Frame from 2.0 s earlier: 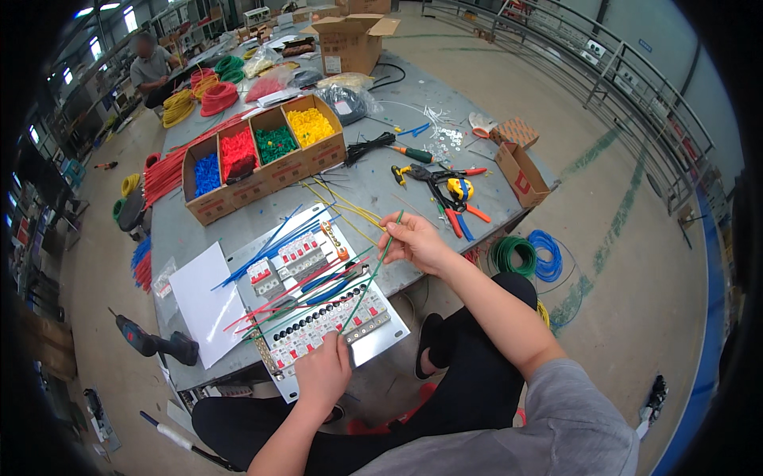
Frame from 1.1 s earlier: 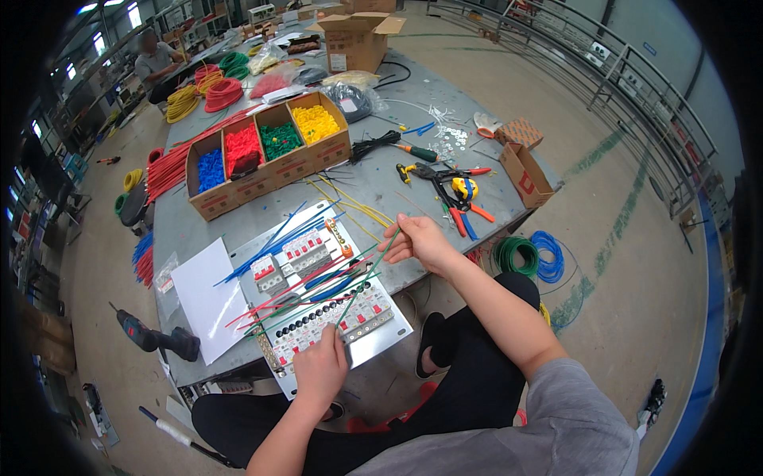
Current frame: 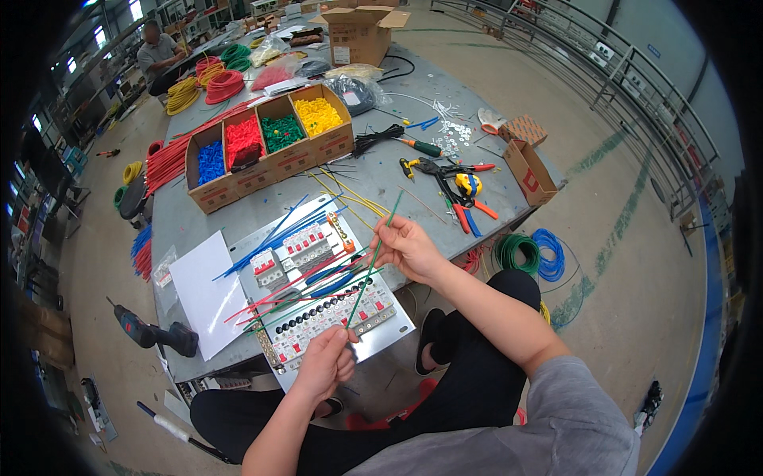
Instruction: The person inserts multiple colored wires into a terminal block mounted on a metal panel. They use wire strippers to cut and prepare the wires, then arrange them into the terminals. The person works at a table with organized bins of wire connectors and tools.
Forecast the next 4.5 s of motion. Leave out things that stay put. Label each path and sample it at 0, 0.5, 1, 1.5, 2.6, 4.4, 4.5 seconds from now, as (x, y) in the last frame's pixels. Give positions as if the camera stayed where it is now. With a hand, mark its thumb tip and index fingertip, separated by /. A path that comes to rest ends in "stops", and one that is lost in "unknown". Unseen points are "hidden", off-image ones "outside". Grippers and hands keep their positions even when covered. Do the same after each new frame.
left hand: (342, 329)/(355, 343) (343, 329)/(354, 346) (341, 326)/(352, 342) (343, 321)/(345, 348) (344, 325)/(344, 339) (344, 332)/(337, 347) (343, 332)/(336, 347)
right hand: (384, 229)/(375, 231) (377, 241)/(372, 241) (361, 264)/(360, 260) (366, 255)/(367, 253) (358, 265)/(353, 255) (409, 200)/(399, 207) (409, 200)/(399, 206)

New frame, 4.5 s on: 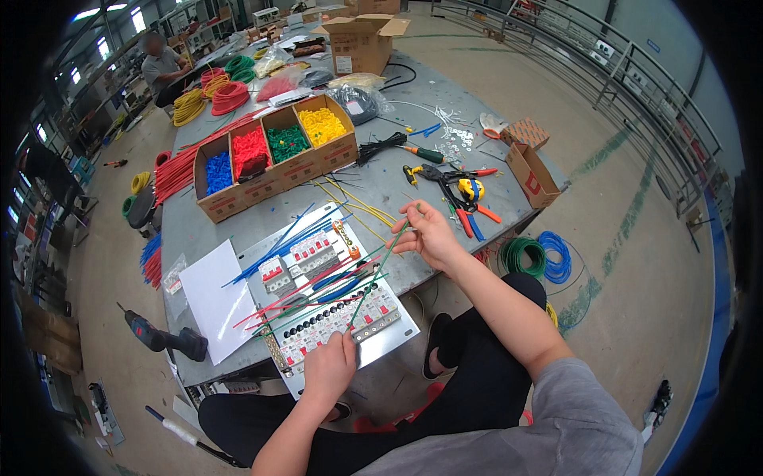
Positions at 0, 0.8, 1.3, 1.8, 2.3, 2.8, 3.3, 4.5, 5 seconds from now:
green wire: (378, 271) (384, 274) (380, 269) (380, 269) (383, 266) (382, 267) (378, 268) (380, 248) (377, 245)
left hand: (349, 336)/(343, 350) (349, 337)/(342, 352) (348, 335)/(344, 352) (345, 332)/(349, 357) (349, 334)/(347, 353) (349, 335)/(345, 351) (348, 334)/(345, 351) (352, 310)/(351, 326) (323, 302)/(341, 319)
right hand: (411, 206)/(402, 212) (422, 199)/(407, 217) (393, 230)/(387, 234) (389, 236)/(381, 239) (391, 239)/(384, 237) (384, 249)/(380, 242) (377, 260)/(372, 254) (369, 254)/(359, 280) (367, 250)/(357, 269)

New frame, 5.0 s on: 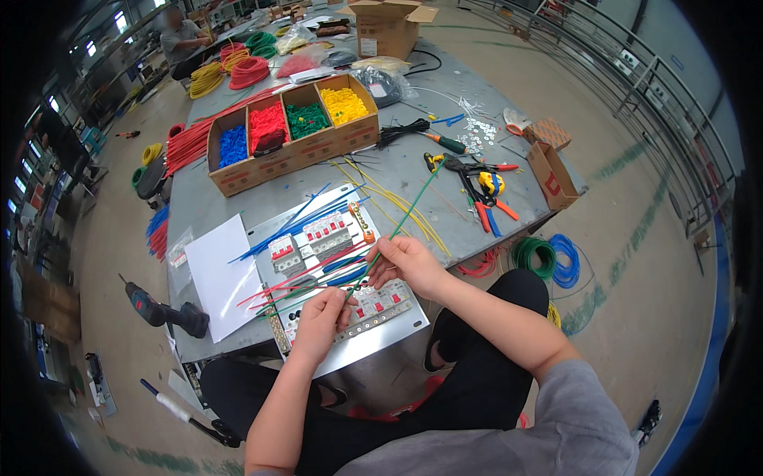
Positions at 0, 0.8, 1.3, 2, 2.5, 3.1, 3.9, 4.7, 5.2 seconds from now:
green wire: (396, 231) (339, 286) (339, 286) (339, 286) hidden hidden hidden hidden hidden
long yellow wire: hidden (398, 199) (398, 199) (394, 199) (318, 225) (335, 212) (418, 232) (410, 233) (415, 228)
left hand: (334, 286)/(351, 304) (288, 305)/(278, 291) (289, 283)/(285, 279) (299, 286)/(296, 284) (341, 278)/(348, 276) (349, 285)/(355, 314) (365, 306)/(359, 335) (366, 303)/(364, 326) (364, 305)/(362, 324)
right hand: (384, 235)/(372, 255) (447, 216)/(451, 211) (461, 212)/(461, 210) (429, 234)/(435, 233) (382, 256)/(384, 266) (377, 231)/(368, 232) (409, 228)/(403, 235) (383, 265)/(384, 258) (393, 245)/(388, 241)

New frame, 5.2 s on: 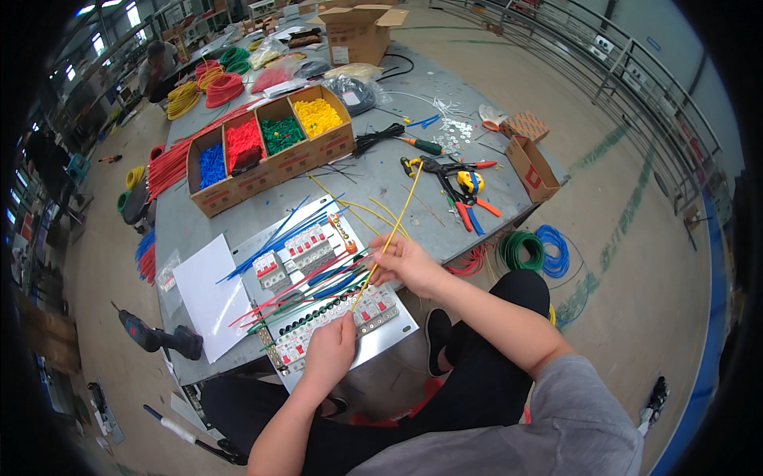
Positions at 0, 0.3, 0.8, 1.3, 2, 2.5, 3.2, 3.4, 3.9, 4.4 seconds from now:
long yellow wire: (391, 237) (392, 236) (399, 237) (325, 273) (322, 282) stops
yellow wire: (396, 221) (396, 221) (396, 221) (396, 221) (397, 230) (348, 304) (372, 272) (384, 267) (396, 260) (387, 264)
left hand: (351, 315)/(351, 334) (350, 316)/(350, 336) (341, 317)/(338, 340) (265, 306)/(259, 309) (293, 301)/(289, 297) (351, 297)/(361, 291) (371, 313)/(374, 333) (367, 311)/(368, 339) (375, 309)/(377, 330) (367, 308)/(367, 330)
right hand: (374, 253)/(370, 249) (385, 237)/(377, 232) (421, 196)/(410, 195) (400, 225)/(394, 231) (405, 247)/(418, 241) (373, 300)/(373, 305) (392, 239)/(380, 246) (405, 222)/(393, 224) (407, 221)/(400, 224) (393, 239)/(395, 231)

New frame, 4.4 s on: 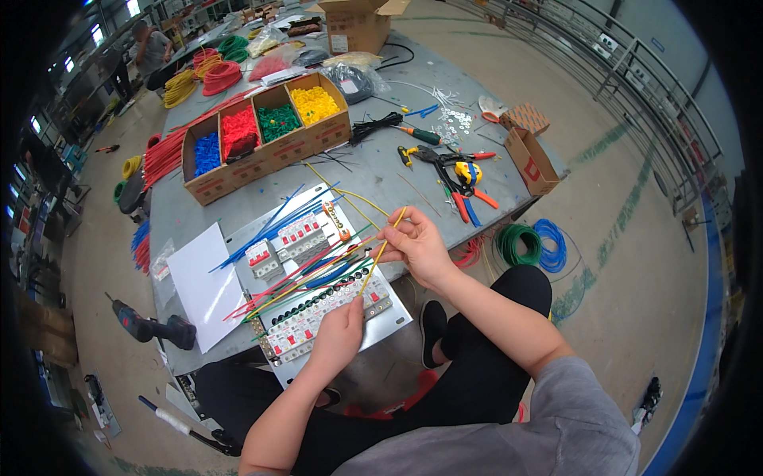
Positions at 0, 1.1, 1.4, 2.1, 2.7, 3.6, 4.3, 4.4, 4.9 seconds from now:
yellow wire: (379, 255) (375, 256) (374, 256) (381, 260) (361, 256) (333, 260) stops
yellow wire: (366, 201) (366, 201) (366, 201) (366, 201) (366, 201) (359, 207) (313, 266) (320, 273) (386, 271)
left hand: (359, 299)/(360, 321) (354, 300)/(354, 318) (354, 299)/(352, 318) (356, 305)/(354, 315) (319, 294)/(318, 289) (245, 277)/(247, 277) (331, 285)/(347, 298) (331, 288)/(343, 306) (364, 322)/(362, 343)
right hand: (387, 229)/(390, 221) (375, 245)/(370, 240) (395, 219)/(374, 236) (423, 201)/(397, 222) (402, 212)/(389, 217) (390, 233)/(408, 242) (354, 327)/(357, 324) (357, 331)/(359, 329) (407, 209)/(388, 217)

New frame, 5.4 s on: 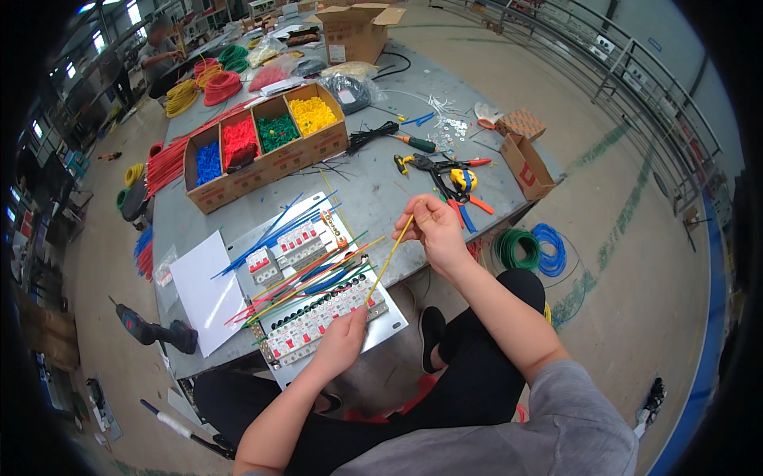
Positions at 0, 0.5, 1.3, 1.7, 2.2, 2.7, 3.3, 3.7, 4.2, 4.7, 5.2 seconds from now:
yellow wire: (390, 258) (387, 255) (384, 253) (392, 254) (399, 252) (403, 248) (405, 248) (404, 259) (392, 250) (366, 250) (327, 268)
left hand: (361, 310)/(364, 335) (360, 306)/(360, 325) (353, 307)/(355, 333) (356, 311)/(356, 341) (357, 316)/(357, 344) (360, 313)/(360, 341) (361, 315)/(361, 342) (362, 324)/(363, 347) (362, 321)/(363, 335) (333, 309)/(348, 315) (281, 307)/(280, 299)
right hand: (415, 204)/(406, 212) (388, 241)/(389, 229) (386, 239)/(381, 226) (402, 223)/(397, 215) (416, 207)/(411, 199) (426, 198)/(421, 197) (437, 187)/(429, 193) (490, 165)/(480, 165) (405, 213)/(395, 219) (376, 236)/(367, 241) (397, 210)/(392, 206)

